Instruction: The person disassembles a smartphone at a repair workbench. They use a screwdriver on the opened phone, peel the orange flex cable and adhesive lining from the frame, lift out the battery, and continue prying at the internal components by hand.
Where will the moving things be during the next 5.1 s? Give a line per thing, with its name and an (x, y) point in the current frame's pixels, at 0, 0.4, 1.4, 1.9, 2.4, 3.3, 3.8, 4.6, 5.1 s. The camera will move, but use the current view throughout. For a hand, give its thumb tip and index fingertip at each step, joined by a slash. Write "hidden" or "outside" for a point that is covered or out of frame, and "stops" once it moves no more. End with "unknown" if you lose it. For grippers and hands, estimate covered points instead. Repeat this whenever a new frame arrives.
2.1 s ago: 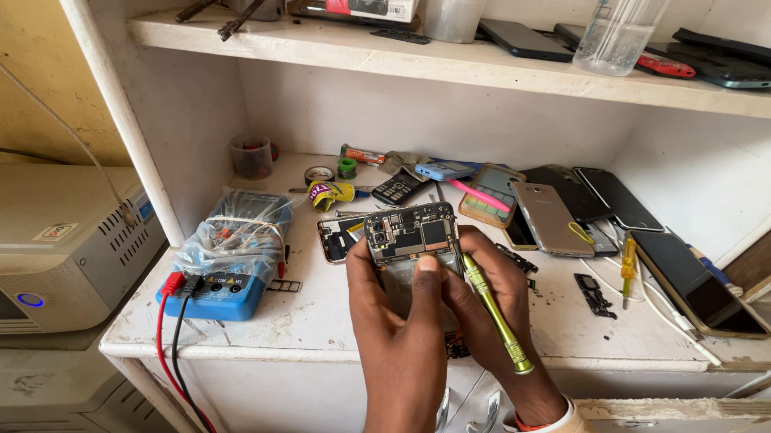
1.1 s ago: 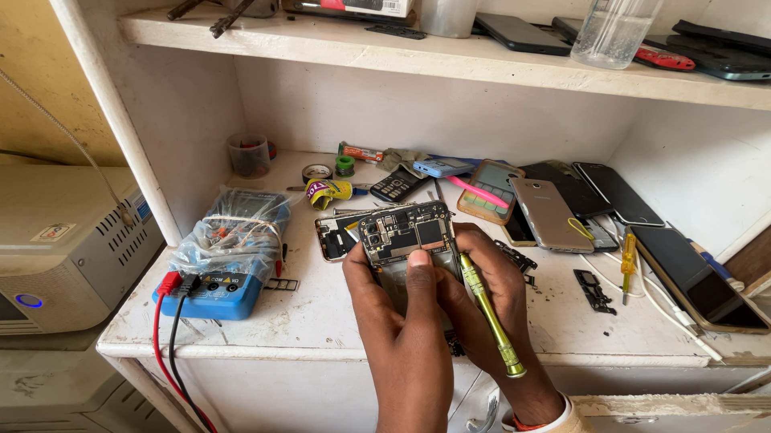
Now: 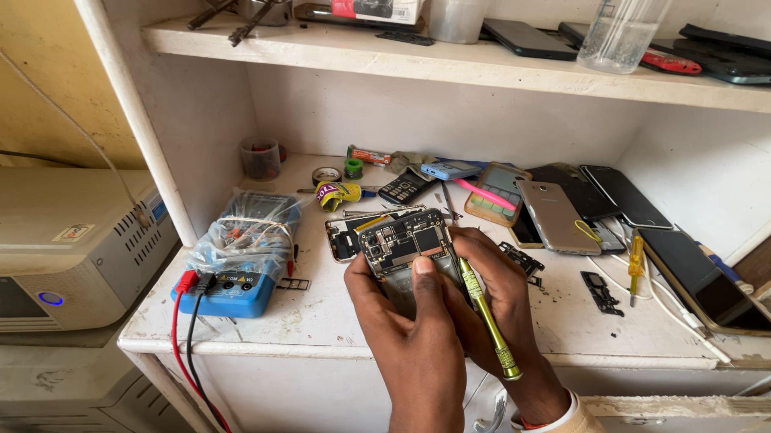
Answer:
green precision screwdriver: (487, 318) (487, 314) (482, 317) (474, 299) (477, 295) (479, 301) (472, 302) (472, 300) (476, 281)
left hand: (422, 262)/(390, 244) (418, 264)/(397, 247) (416, 264)/(393, 247) (389, 262)/(396, 248) (405, 271)/(392, 238) (414, 271)/(398, 243) (418, 259)/(397, 246) (409, 259)/(398, 246) (391, 274)/(398, 221)
right hand: (435, 274)/(433, 249) (433, 273)/(431, 243) (433, 277)/(432, 242) (424, 263)/(417, 255) (430, 268)/(423, 255) (435, 272)/(425, 257) (434, 271)/(425, 243) (431, 268)/(424, 247) (435, 256)/(426, 244)

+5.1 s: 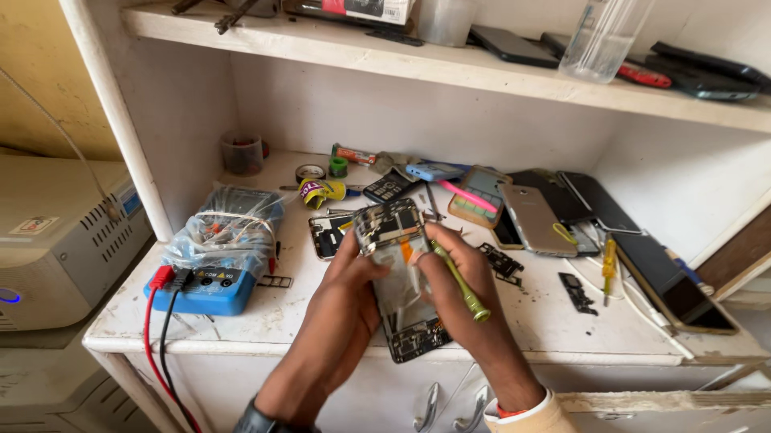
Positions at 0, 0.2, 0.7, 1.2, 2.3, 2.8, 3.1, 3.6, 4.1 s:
opened smartphone frame: (402, 279) (389, 256) (365, 255) (369, 256) (376, 257) (368, 253) (365, 253) (371, 249) (374, 254)
green precision screwdriver: (459, 280) (490, 271) (553, 222) (438, 266) stops
orange flex cable: (451, 229) (451, 229) (451, 229) hidden (447, 225) (420, 215) (421, 230) (457, 248) (480, 224)
left hand: (376, 272)/(384, 220) (372, 233)/(367, 193) (346, 234)/(343, 208) (347, 233)/(344, 208) (357, 233)/(359, 207) (353, 234)/(348, 205) (350, 230)/(337, 201) (348, 231)/(346, 203) (358, 231)/(342, 199)
right hand: (420, 255)/(411, 243) (442, 234)/(451, 197) (509, 257)/(527, 307) (441, 241)/(459, 223) (440, 219)/(443, 200) (388, 247)/(403, 246) (381, 260)/(395, 252) (424, 241)/(433, 236) (469, 229)/(490, 207)

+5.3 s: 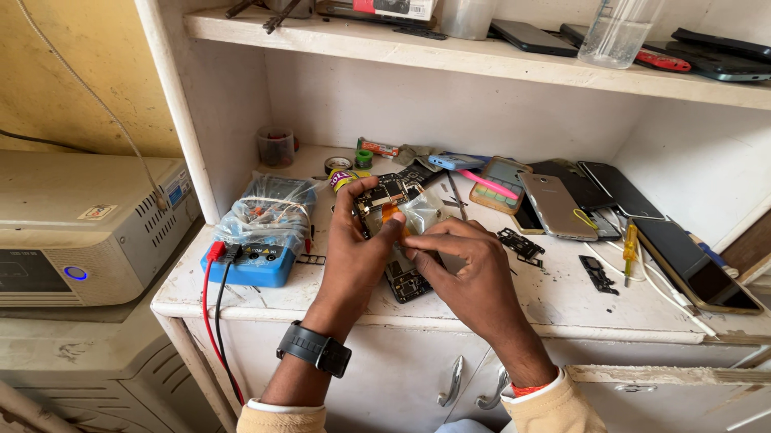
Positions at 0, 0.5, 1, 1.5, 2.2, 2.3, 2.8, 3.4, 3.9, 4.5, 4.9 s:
opened smartphone frame: (395, 237) (393, 233) (396, 235) (400, 238) (410, 241) (411, 242) (406, 239) (395, 236) (408, 242) stops
orange flex cable: (393, 218) (398, 231) (406, 224) (409, 236) (420, 255) (421, 257) (418, 250) (408, 240) (423, 253) (470, 249) (464, 290)
left hand: (401, 218)/(379, 182) (384, 202)/(380, 192) (379, 194)/(386, 195) (370, 193)/(358, 193) (411, 231)/(401, 197) (416, 236)/(403, 198) (415, 233)/(396, 196) (407, 217)/(379, 189) (421, 228)/(394, 198) (409, 206)/(396, 195) (407, 204)/(402, 197)
right hand: (417, 256)/(407, 238) (421, 268)/(413, 258) (425, 250)/(428, 242) (434, 237)/(436, 229) (431, 230)/(422, 214) (428, 231)/(419, 218) (430, 231)/(427, 195) (401, 266)/(423, 199) (420, 240)/(418, 219) (477, 213)/(470, 194) (510, 198)/(475, 222)

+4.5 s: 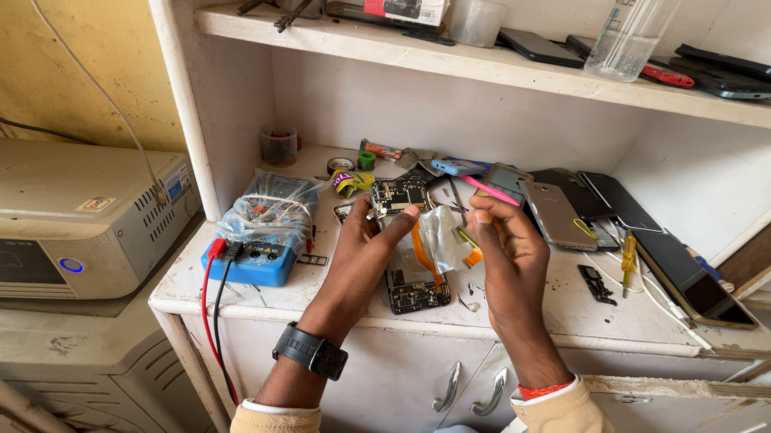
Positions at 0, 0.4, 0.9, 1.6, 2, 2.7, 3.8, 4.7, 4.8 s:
orange flex cable: (472, 255) (464, 296) (464, 296) (436, 275) (420, 263) (411, 253) stops
left hand: (413, 210)/(399, 198) (411, 208)/(405, 200) (405, 209)/(379, 193) (397, 203)/(383, 194) (404, 223)/(394, 193) (404, 212)/(402, 198) (410, 228)/(401, 199) (402, 217)/(402, 202) (397, 207)/(404, 204)
right hand: (480, 219)/(474, 200) (513, 205)/(477, 228) (503, 312)/(472, 286) (430, 246)/(434, 232) (409, 276)/(439, 215) (437, 296)/(437, 276) (427, 280)/(432, 261) (425, 285)/(433, 267) (425, 287)/(432, 269)

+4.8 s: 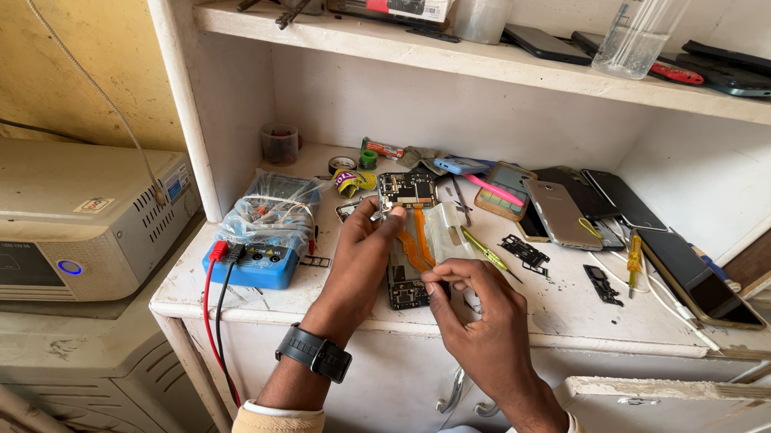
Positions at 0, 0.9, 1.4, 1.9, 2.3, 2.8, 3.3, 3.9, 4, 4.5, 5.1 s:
left hand: (402, 208)/(409, 204) (409, 212)/(410, 200) (406, 214)/(407, 200) (409, 212)/(412, 202) (409, 215)/(410, 203) (408, 215)/(410, 203) (409, 214)/(410, 201) (409, 215)/(411, 199) (413, 217)/(414, 196) (431, 241)/(410, 186) (431, 240)/(408, 186)
right hand: (430, 289)/(438, 271) (433, 291)/(454, 260) (442, 292)/(459, 250) (437, 291)/(455, 248) (438, 288)/(451, 257) (441, 288)/(453, 258) (440, 287)/(465, 246) (439, 284)/(452, 230) (440, 283)/(453, 228) (444, 287)/(455, 233) (453, 265)/(453, 225)

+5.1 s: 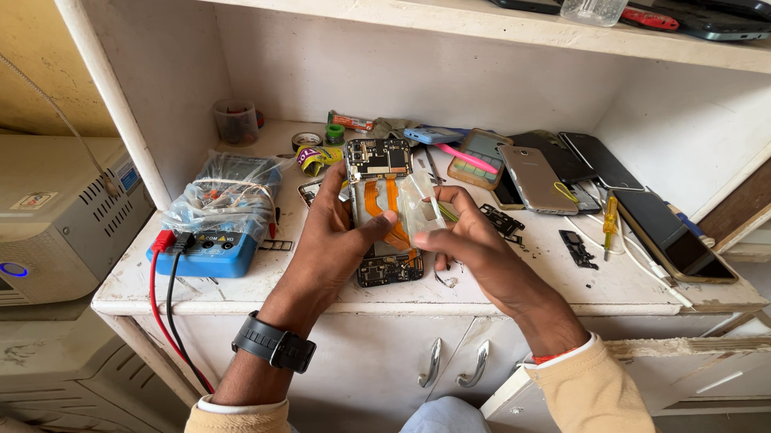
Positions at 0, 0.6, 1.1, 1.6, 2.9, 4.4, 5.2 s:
opened smartphone frame: (384, 213) (384, 213) (390, 213) (389, 209) (390, 209) (409, 187) (412, 186)
orange flex cable: (381, 218) (380, 217) (388, 217) (387, 215) (385, 211) (404, 215) (408, 212)
left hand: (396, 215)/(370, 158) (395, 215)/(370, 160) (405, 236)/(378, 160) (401, 236)/(375, 155) (401, 237)/(373, 157) (411, 243)/(372, 167) (413, 240)/(389, 163)
right hand: (420, 240)/(421, 198) (406, 259)/(419, 203) (411, 259)/(421, 200) (409, 257)/(427, 201) (407, 255)/(423, 195) (428, 225)/(432, 201) (434, 223)/(432, 204)

